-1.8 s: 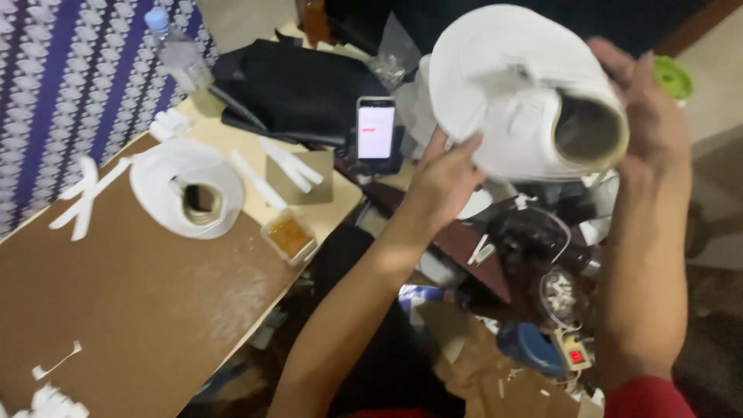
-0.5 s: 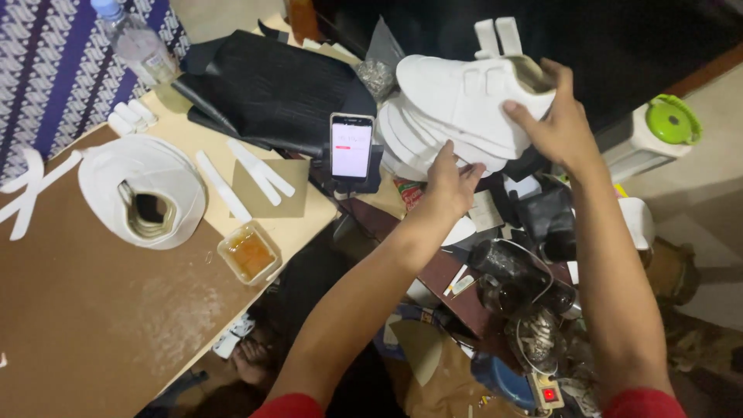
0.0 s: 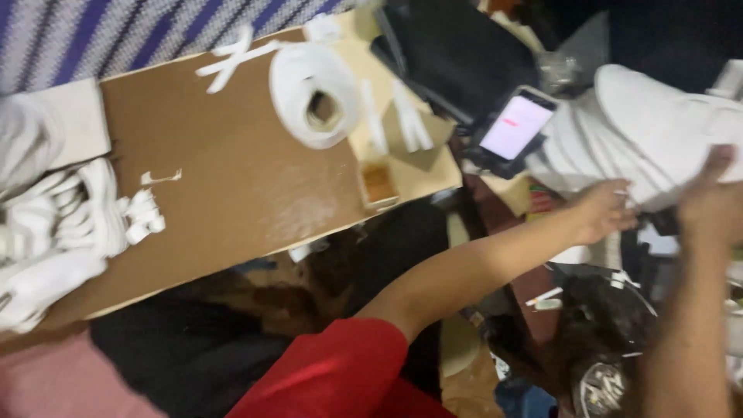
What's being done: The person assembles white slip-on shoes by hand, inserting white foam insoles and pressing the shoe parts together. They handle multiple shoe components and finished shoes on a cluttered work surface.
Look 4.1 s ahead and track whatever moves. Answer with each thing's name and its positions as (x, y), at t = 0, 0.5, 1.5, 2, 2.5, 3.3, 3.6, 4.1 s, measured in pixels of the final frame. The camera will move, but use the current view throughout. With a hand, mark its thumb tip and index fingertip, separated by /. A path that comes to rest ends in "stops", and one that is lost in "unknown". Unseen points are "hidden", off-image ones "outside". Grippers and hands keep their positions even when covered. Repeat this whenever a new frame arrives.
white shoe upper with straps: (673, 125) (635, 134) hidden hidden hidden hidden hidden hidden
small stack of white shoe uppers: (315, 94) (315, 94) (288, 181) (300, 181) (300, 184) (291, 178) hidden hidden
white shoe upper: hidden hidden hidden hidden hidden (287, 177) (274, 154) (283, 213)
left hand: (627, 188)/(631, 193) (328, 261)/(342, 252) (248, 252)/(261, 244) (297, 204)/(277, 210) (294, 199)/(265, 209) (281, 188)/(249, 196) (280, 212)/(235, 188) (231, 237)/(253, 218)

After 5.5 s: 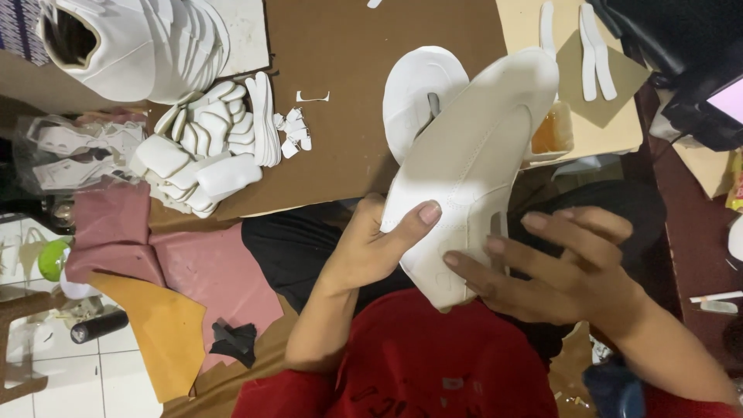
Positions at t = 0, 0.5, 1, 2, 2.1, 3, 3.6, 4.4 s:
white shoe upper: (467, 180) (468, 189) (433, 169) (439, 188) (445, 189) (321, 182) (355, 186) (440, 226)
left hand: (430, 210)/(393, 242) (435, 213)/(401, 244) (412, 188)/(436, 191) (425, 201)/(445, 182) (427, 204)/(447, 192) (337, 229)/(370, 140) (383, 226)/(363, 141) (353, 185)/(418, 162)
right hand: (467, 286)/(453, 260) (469, 290)/(449, 251) (514, 284)/(513, 283) (452, 314)/(454, 258) (457, 312)/(453, 265) (546, 132)/(550, 136) (596, 148)/(625, 147) (485, 163)/(490, 106)

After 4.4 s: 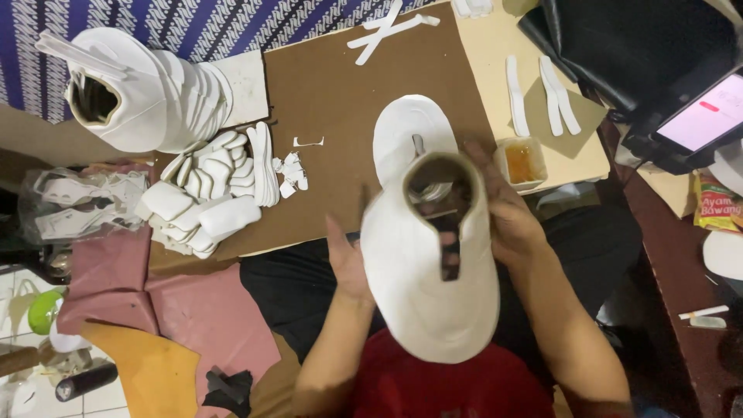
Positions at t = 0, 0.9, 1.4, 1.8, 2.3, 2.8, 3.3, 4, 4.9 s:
white shoe upper: (432, 255) (416, 245) (410, 249) (412, 257) (421, 267) (418, 265) (421, 276) (429, 275) (413, 187)
left hand: (350, 220)/(407, 197) (408, 239)/(419, 208) (404, 229)/(419, 208) (406, 231)/(423, 213) (397, 227)/(416, 212) (396, 229)/(420, 219) (400, 232)/(420, 223) (401, 230)/(418, 224) (365, 233)/(389, 211)
right hand: (469, 196)/(469, 147) (450, 269)/(442, 238) (453, 266)/(444, 235) (456, 270)/(437, 233) (500, 262)/(479, 245) (464, 278)/(436, 258) (463, 292)/(435, 264) (493, 300)/(463, 270) (465, 189)/(534, 135)

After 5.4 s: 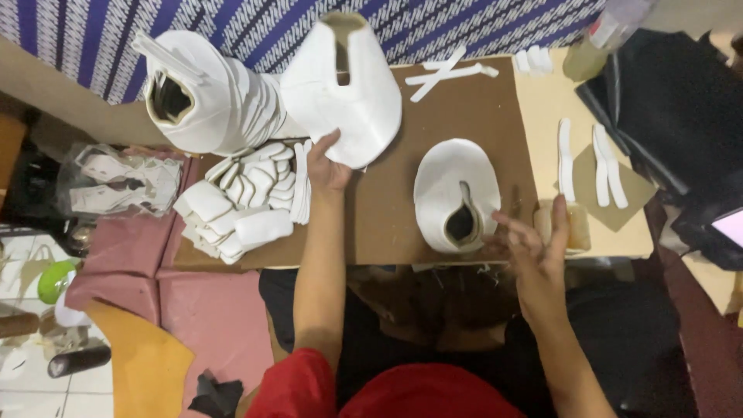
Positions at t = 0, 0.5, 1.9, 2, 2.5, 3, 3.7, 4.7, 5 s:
white shoe upper: (342, 93) (343, 92) (371, 127) stops
white shoe upper: hidden hidden (460, 190) (461, 190) (445, 194) (446, 224) (497, 267) (502, 284) (497, 279)
left hand: (340, 132)/(335, 109) (341, 122)/(331, 129) (461, 212)/(419, 200) (464, 212)/(415, 197) (418, 182)/(428, 182) (418, 216)/(438, 219) (471, 307)/(437, 322) (478, 312)/(446, 332) (475, 300)/(447, 325)
right hand: (514, 238)/(564, 197) (535, 246)/(553, 214) (540, 235)/(550, 244) (548, 235)/(556, 240) (572, 251)/(579, 248) (573, 263)/(586, 264) (524, 363)/(501, 333) (534, 385)/(502, 339) outside/(579, 397)

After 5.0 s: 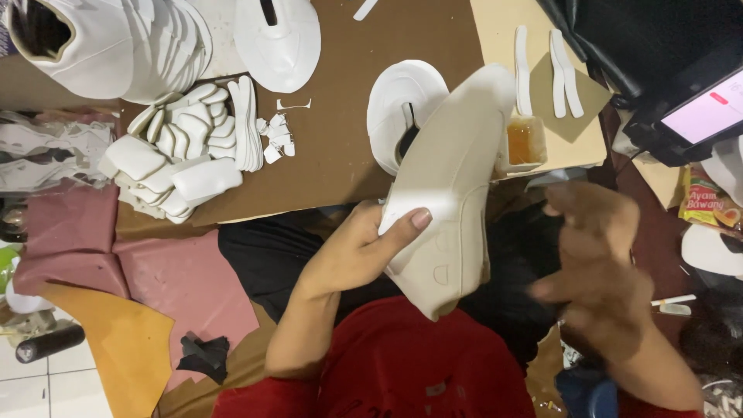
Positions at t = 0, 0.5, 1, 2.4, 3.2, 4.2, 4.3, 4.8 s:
white shoe upper: (446, 192) (445, 202) (447, 211) (432, 222) (435, 243) (422, 258) stops
left hand: (424, 217)/(399, 247) (424, 215)/(408, 249) (423, 217)/(417, 247) (416, 203)/(438, 189) (418, 214)/(435, 227) (404, 194)/(430, 183) (403, 193)/(426, 181) (394, 189)/(415, 177)
right hand: (559, 310)/(526, 294) (478, 311)/(448, 282) (485, 315)/(449, 285) (467, 255)/(460, 207) (487, 274)/(476, 235) (462, 274)/(438, 243) (464, 276)/(441, 243) (490, 284)/(477, 248)

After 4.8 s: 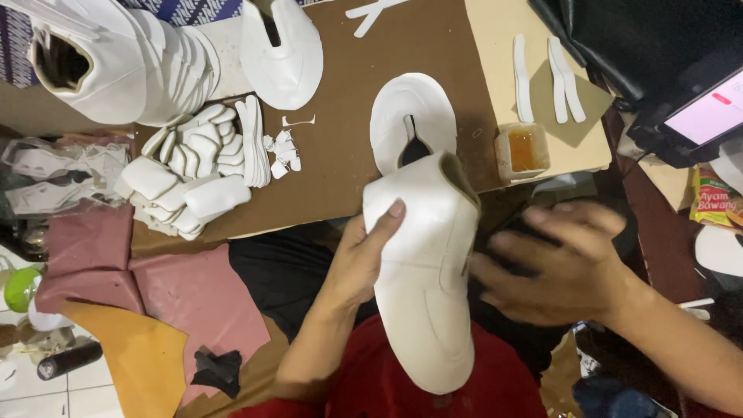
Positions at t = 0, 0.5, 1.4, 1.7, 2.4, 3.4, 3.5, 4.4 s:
white shoe upper: (421, 267) (378, 150) (341, 19) (335, 0) (356, 32) stops
white shoe upper: hidden hidden hidden hidden (422, 133) (395, 142) (385, 136) (441, 139)
left hand: (397, 204)/(417, 191) (313, 124)/(361, 110) (330, 51)/(315, 40) (322, 58)/(318, 51) (415, 153)/(380, 143) (388, 145)/(350, 143) (381, 150)/(345, 144) (389, 229)/(370, 161)
right hand: (494, 294)/(480, 259) (446, 142)/(472, 95) (387, 35)/(409, 5) (405, 34)/outside (509, 172)/(527, 156) (529, 179)/(539, 175) (532, 179)/(542, 172) (506, 203)/(579, 128)

